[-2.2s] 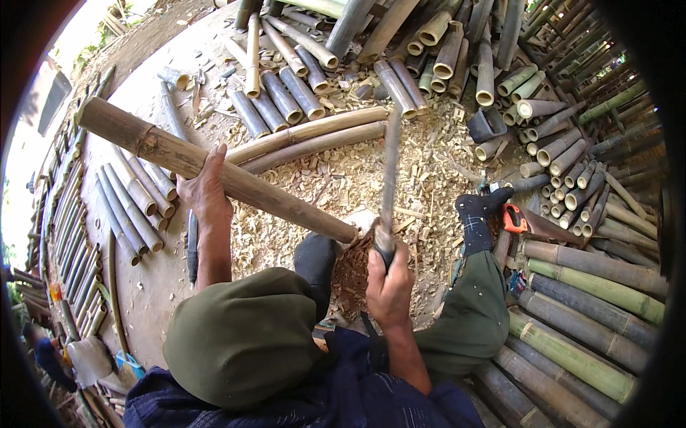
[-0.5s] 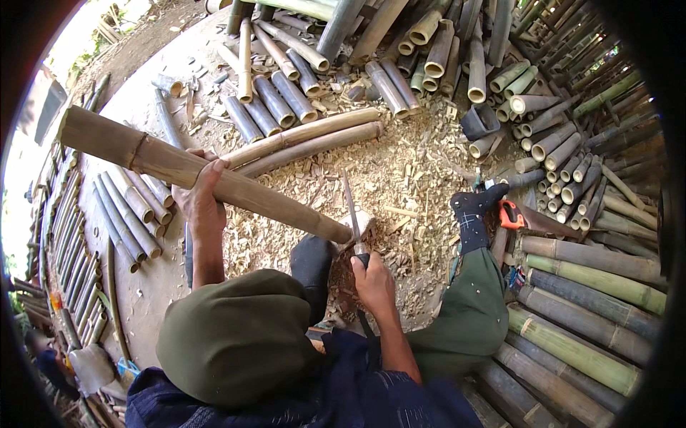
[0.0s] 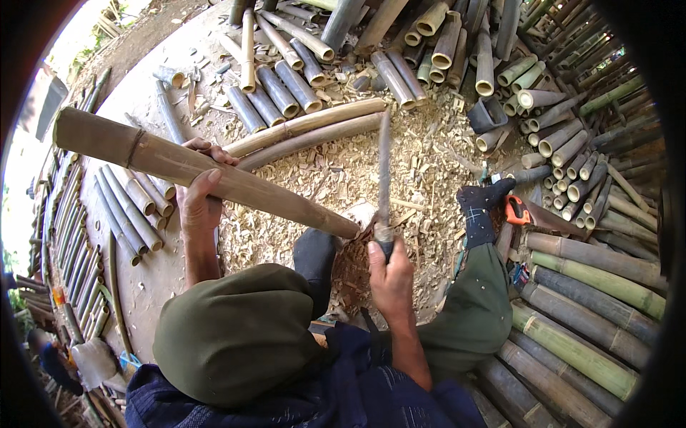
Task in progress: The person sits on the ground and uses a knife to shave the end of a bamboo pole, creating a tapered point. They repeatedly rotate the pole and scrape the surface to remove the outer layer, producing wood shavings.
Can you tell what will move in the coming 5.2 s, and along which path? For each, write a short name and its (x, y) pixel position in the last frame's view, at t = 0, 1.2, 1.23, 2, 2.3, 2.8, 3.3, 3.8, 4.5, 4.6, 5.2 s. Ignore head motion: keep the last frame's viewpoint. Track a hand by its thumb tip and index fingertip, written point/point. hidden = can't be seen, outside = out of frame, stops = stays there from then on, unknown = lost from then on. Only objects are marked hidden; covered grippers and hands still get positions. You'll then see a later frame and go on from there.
long knife with dark handle: (384, 193) (411, 237) (406, 236) (412, 236) (409, 235) (411, 234) (414, 226) (376, 222) (367, 221) (368, 209) (363, 224)
brown bamboo pole: (209, 177) (291, 97) (282, 88) (271, 48) stops
tan-green bamboo pole: (303, 124) (303, 124) (303, 124) (303, 124) (272, 130) (271, 70) (248, 144) (223, 178) (232, 173) (230, 175) (236, 163)
left hand: (216, 170)/(205, 142) (304, 114)/(287, 114) (302, 100)/(283, 101) (305, 183)/(298, 162) (259, 147)/(257, 124) (259, 117)/(254, 96) (232, 111)/(231, 115) (203, 146)/(198, 150) (206, 144)/(202, 148) (204, 146)/(200, 149) (214, 139)/(205, 134)
right hand: (371, 248)/(382, 248) (394, 257)/(399, 263) (392, 256)/(397, 262) (395, 256)/(401, 263) (394, 256)/(399, 263) (394, 254)/(398, 259) (396, 256)/(410, 249) (371, 261)/(382, 256) (365, 253)/(374, 251) stops

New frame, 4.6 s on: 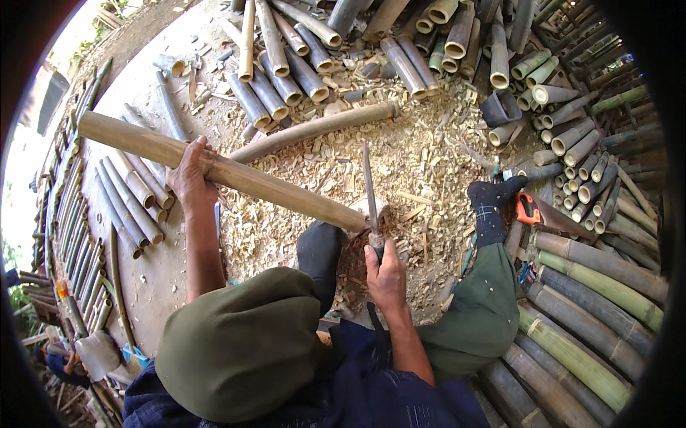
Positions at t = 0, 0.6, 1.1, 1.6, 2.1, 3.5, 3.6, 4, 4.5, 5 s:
long knife with dark handle: (372, 203) (367, 218) (368, 211) (378, 197) (389, 201) (374, 218) (372, 210) (376, 209) (386, 195) (393, 216)
tan-green bamboo pole: (223, 172) (229, 160) (229, 155) (224, 158) (224, 154) (230, 156) (223, 161) (220, 165) (217, 172) (219, 165)
left hand: (198, 138)/(195, 141) (208, 131)/(199, 126) (211, 128)/(202, 121) (211, 123)/(199, 124) (208, 123)/(202, 117) (216, 124)/(205, 124) (211, 126)/(201, 123) (208, 131)/(197, 120) (201, 130)/(191, 135) (213, 127)/(196, 133)

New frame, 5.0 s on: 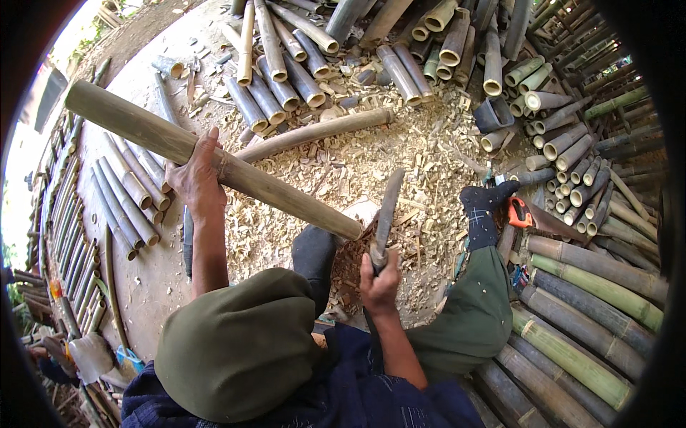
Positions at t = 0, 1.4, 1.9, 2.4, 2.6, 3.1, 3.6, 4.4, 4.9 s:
long knife with dark handle: (386, 219) (366, 218) (364, 209) (371, 199) (367, 229) (364, 219) (366, 216) (361, 229) (396, 232)
tan-green bamboo pole: (222, 166) (223, 164) (218, 169) (214, 173) (223, 169) (220, 171) (220, 171) (216, 178) (244, 141)
left hand: (212, 131)/(196, 136) (215, 131)/(196, 137) (211, 138)/(197, 137) (210, 151)/(198, 134) (216, 147)/(204, 131) (211, 141)/(197, 135) (213, 151)/(197, 139) (221, 175)/(209, 136) (210, 125)/(186, 117)
right hand: (361, 254)/(373, 254) (359, 257)/(372, 257) (361, 250)/(373, 251) (366, 247)/(378, 247) (363, 259)/(376, 260) (362, 251)/(374, 253) (360, 250)/(372, 252) (356, 258)/(368, 258) (377, 260)/(382, 255)

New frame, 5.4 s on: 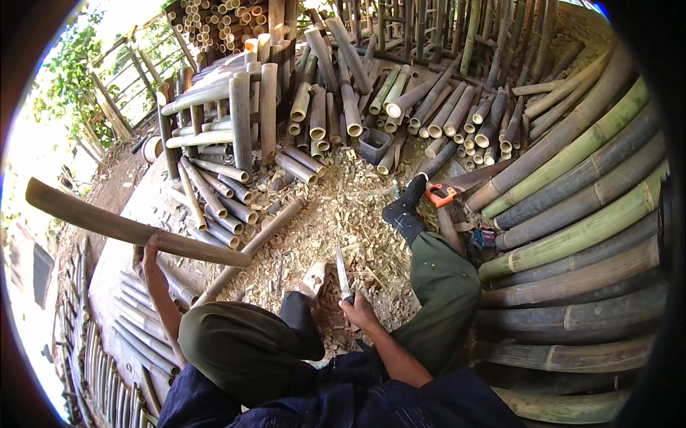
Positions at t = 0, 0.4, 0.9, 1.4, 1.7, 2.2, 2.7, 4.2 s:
long knife with dark handle: (343, 278) (344, 278) (316, 271) (308, 261) (310, 273) (309, 257) (319, 263) (320, 276)
tan-green bamboo pole: (150, 236) (207, 274) (216, 287) (214, 282) (212, 277) (209, 278) (212, 283) (210, 284)
left hand: (152, 238)/(150, 231) (187, 255)/(191, 258) (201, 271)/(203, 276) (208, 267)/(203, 270) (211, 261)/(204, 265) (210, 264)/(203, 265) (204, 267)/(196, 271) (199, 274)/(192, 272)
right hand: (341, 301)/(352, 296) (345, 302)/(351, 296) (326, 297)/(338, 293) (318, 290)/(330, 286) (322, 296)/(332, 292) (317, 294)/(328, 289) (320, 295)/(331, 291) (328, 301)/(338, 295)

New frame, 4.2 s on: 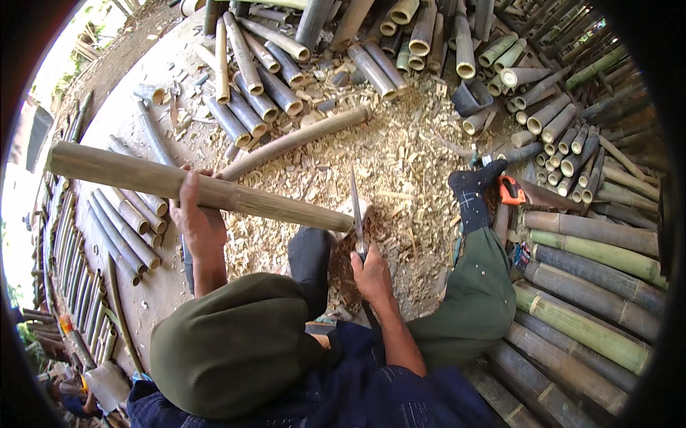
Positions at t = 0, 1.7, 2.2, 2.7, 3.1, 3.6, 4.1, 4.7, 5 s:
long knife with dark handle: (357, 216) (354, 214) (362, 199) (369, 191) (360, 202) (390, 220) (397, 229) stops
tan-green bamboo pole: (212, 194) (209, 193) (205, 196) (208, 200) (203, 196) (271, 98) (279, 84) (251, 44) (251, 44)
dark brown bamboo pole: (281, 146) (281, 146) (281, 146) (281, 146) (281, 146) (281, 146) (281, 146) (281, 146) (264, 153)
left hand: (201, 177)/(190, 169) (209, 173)/(195, 170) (208, 185)/(191, 169) (200, 175)/(188, 177) (211, 181)/(193, 170) (325, 200)/(295, 156) (306, 117)/(285, 116) (285, 182)/(287, 185) (261, 150)/(259, 170)
right hand: (354, 251)/(368, 247) (352, 246)/(365, 244) (352, 245)/(366, 246) (358, 244)/(373, 242) (352, 246)/(367, 245) (378, 252)/(384, 253) (383, 256)/(392, 258) stops

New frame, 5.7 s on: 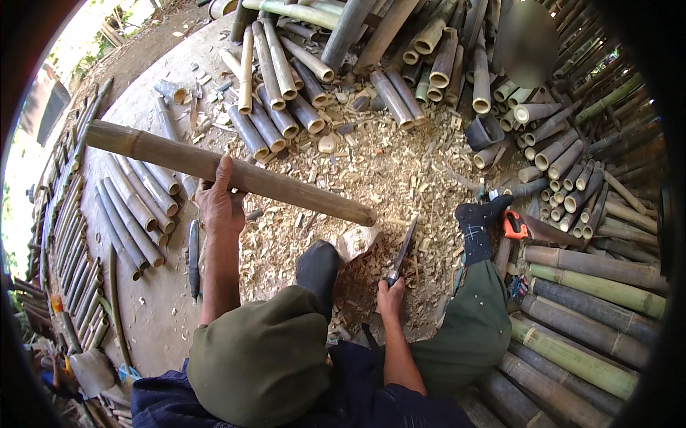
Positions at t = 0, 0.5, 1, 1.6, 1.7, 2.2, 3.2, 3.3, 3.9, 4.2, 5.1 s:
long knife with dark handle: (402, 254) (384, 244) (381, 213) (365, 231) (362, 225) (370, 217) (394, 226) (365, 234) (372, 220) (377, 246) (369, 245)
dark brown bamboo pole: (234, 173) (217, 181) (221, 197) (220, 198) (215, 207) (209, 215) (209, 197) (213, 193) (204, 198) (224, 187) (217, 208)
left hand: (224, 160)/(220, 159) (199, 164)/(199, 147) (176, 190)/(192, 154) (199, 212)/(204, 165) (193, 220)/(198, 170) (195, 216)/(194, 174) (198, 173)/(193, 163) (203, 171)/(197, 159) (214, 171)/(206, 158) (210, 168)/(201, 156) (192, 195)/(203, 162)
right hand: (383, 279)/(392, 282) (380, 279)/(390, 276) (368, 268)/(378, 262) (364, 266)/(374, 270) (367, 263)/(376, 267) (369, 266)/(377, 271) (367, 269)/(378, 268) (365, 269)/(377, 271) (372, 269)/(383, 272) (364, 277)/(374, 278) (368, 275)/(379, 276)

